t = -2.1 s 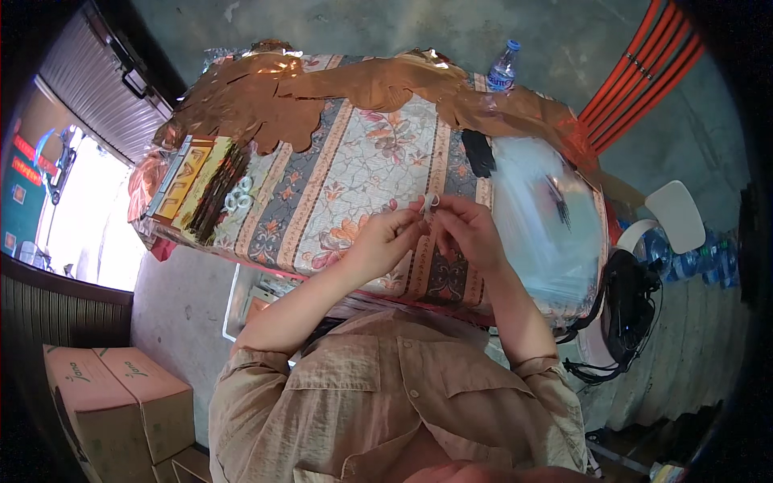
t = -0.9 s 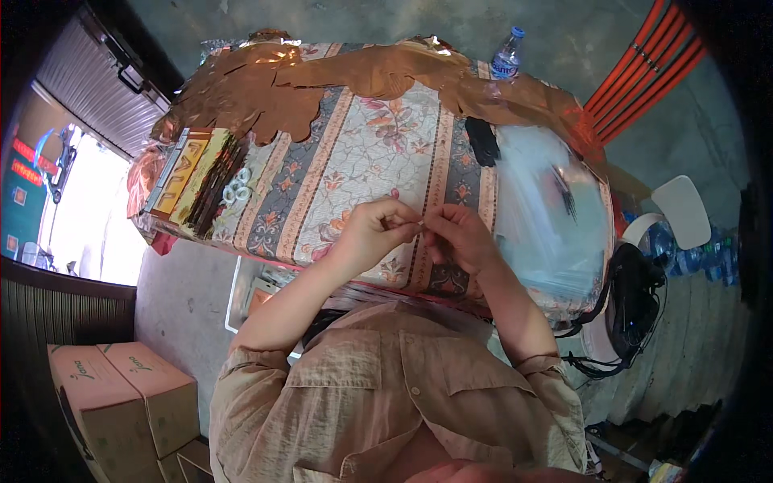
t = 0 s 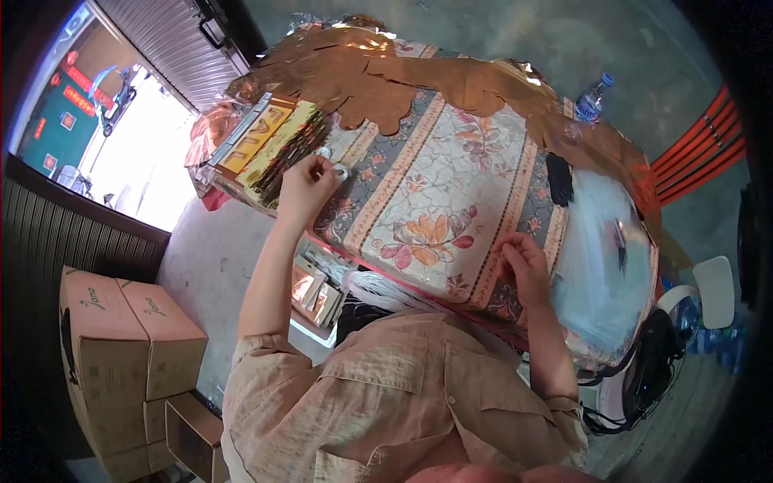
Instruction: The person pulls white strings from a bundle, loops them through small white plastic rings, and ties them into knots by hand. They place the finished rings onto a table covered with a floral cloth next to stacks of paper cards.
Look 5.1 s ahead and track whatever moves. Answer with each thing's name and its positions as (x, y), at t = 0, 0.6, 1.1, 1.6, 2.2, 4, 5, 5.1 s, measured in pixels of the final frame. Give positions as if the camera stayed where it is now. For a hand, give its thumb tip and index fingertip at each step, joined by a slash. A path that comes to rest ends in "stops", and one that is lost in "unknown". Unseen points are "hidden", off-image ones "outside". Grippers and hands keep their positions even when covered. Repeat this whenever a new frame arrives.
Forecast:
white string: hidden hidden hidden (399, 289) (434, 253) (273, 205) (468, 246) (470, 247)
left hand: (332, 173)/(330, 169) (353, 273)/(355, 272) (395, 285)/(393, 281) (388, 289)/(389, 283) (416, 243)/(418, 237) (99, 92)/(107, 114) (467, 256)/(469, 241) (470, 254)/(472, 241)

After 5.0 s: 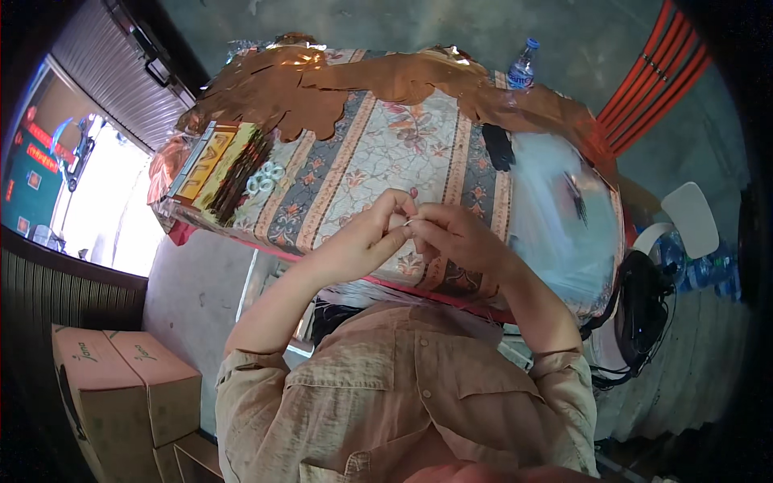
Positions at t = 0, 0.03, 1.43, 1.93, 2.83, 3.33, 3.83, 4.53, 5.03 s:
white string: (408, 222) (410, 223) (439, 214) (443, 200) (427, 227) (437, 221) (422, 223) (266, 179) hidden
left hand: (408, 231)/(408, 217) (411, 229)/(411, 216) (430, 213)/(432, 223) (434, 224)/(437, 228) (415, 224)/(412, 226) (428, 230)/(437, 210) (411, 223)/(410, 218) (262, 176)/(259, 174) (297, 268)/(297, 267)
right hand: (419, 225)/(416, 236) (420, 225)/(417, 237) (452, 210)/(442, 212) (457, 202)/(443, 204) (430, 232)/(427, 233) (443, 213)/(431, 219) (439, 214)/(423, 216) (442, 225)/(432, 219) (440, 230)/(431, 225)

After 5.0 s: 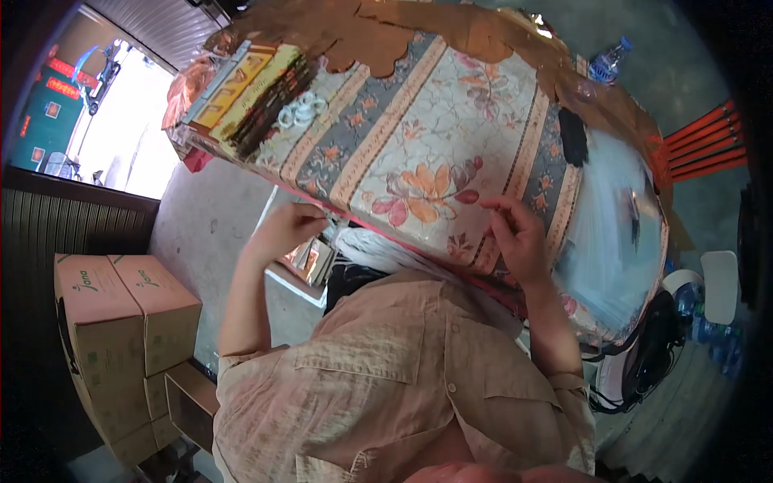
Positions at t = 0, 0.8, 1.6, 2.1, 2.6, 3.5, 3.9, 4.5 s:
white string: hidden (387, 246) (667, 104) (622, 16) (248, 55) (487, 214) (520, 205) (533, 189)
left hand: (324, 221)/(323, 219) (377, 243)/(375, 239) (580, 153)/(560, 190) (102, 15)/(109, 49) (84, 64)/(91, 56) (495, 220)/(512, 194) (522, 215)/(520, 213) (528, 210)/(521, 213)

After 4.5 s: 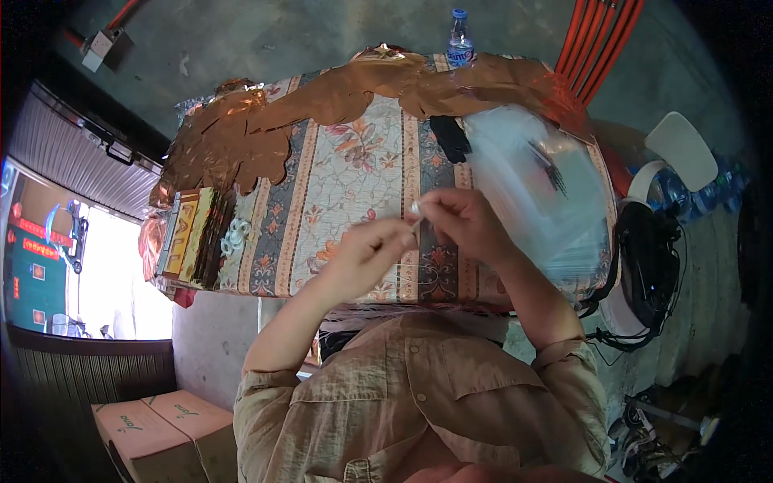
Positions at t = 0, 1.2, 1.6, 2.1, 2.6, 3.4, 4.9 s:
white string: (415, 211) (401, 212) (399, 229) (405, 233) (398, 235) (237, 252) hidden
left hand: (406, 236)/(407, 240) (396, 236)/(402, 236) (392, 241)/(388, 239) (392, 242)/(400, 230) (390, 246)/(389, 241) (219, 261)/(216, 256) (320, 300)/(318, 297)
right hand: (424, 212)/(419, 224) (409, 222)/(401, 229) (406, 240)/(399, 233) (410, 238)/(402, 244) (404, 234)/(398, 237) (407, 237)/(400, 239) (361, 311)/(357, 309)

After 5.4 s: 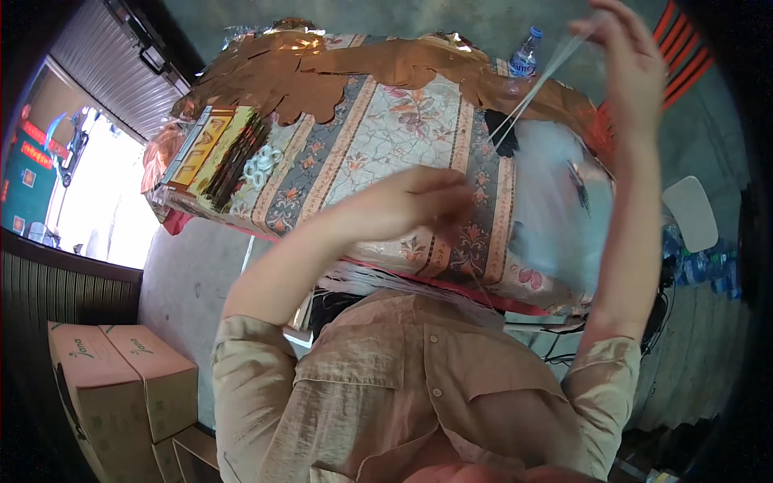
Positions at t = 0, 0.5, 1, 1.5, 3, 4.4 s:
white string: (531, 97) (425, 65) (404, 48) (193, 206) (478, 197) (476, 173)
left hand: (468, 191)/(467, 214) (192, 129)/(191, 149) (99, 138)/(112, 152) (79, 166)/(84, 176) (458, 227)/(453, 233) (442, 229)/(444, 230)
right hand: (612, 25)/(601, 10) (703, 138)/(703, 123) unknown

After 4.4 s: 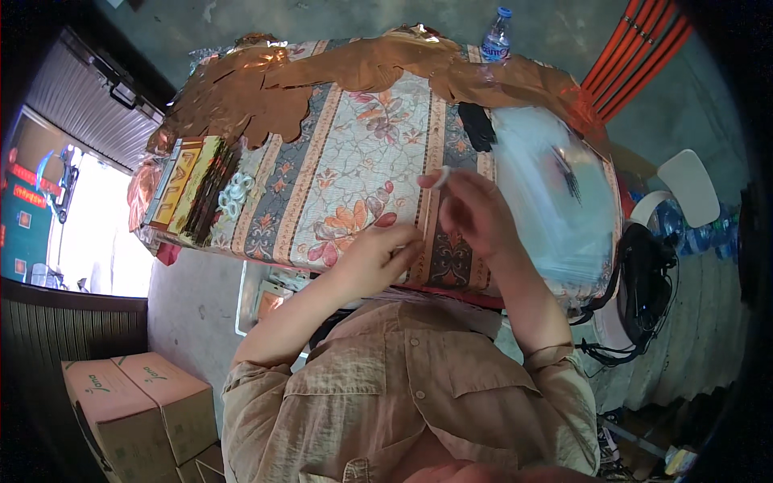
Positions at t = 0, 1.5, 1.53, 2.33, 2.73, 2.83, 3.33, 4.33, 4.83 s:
white string: (441, 180) (409, 227) (409, 229) hidden hidden hidden hidden hidden hidden
white string: hidden hidden hidden hidden hidden hidden (355, 283) (427, 264) (619, 174)
left hand: (413, 244)/(415, 243) (398, 228)/(402, 222) (397, 227)/(400, 222) (206, 222)/(205, 217) (329, 284)/(329, 278) (344, 281)/(344, 273) (349, 284)/(350, 277) (426, 267)/(436, 265) (286, 220)/(290, 225)
right hand: (454, 178)/(437, 186) (416, 222)/(405, 228) (417, 220)/(404, 226) (427, 225)/(419, 221) (425, 224)/(417, 218) (425, 225)/(417, 219) (421, 228)/(413, 226) (433, 234)/(426, 225) (708, 168)/(704, 159)

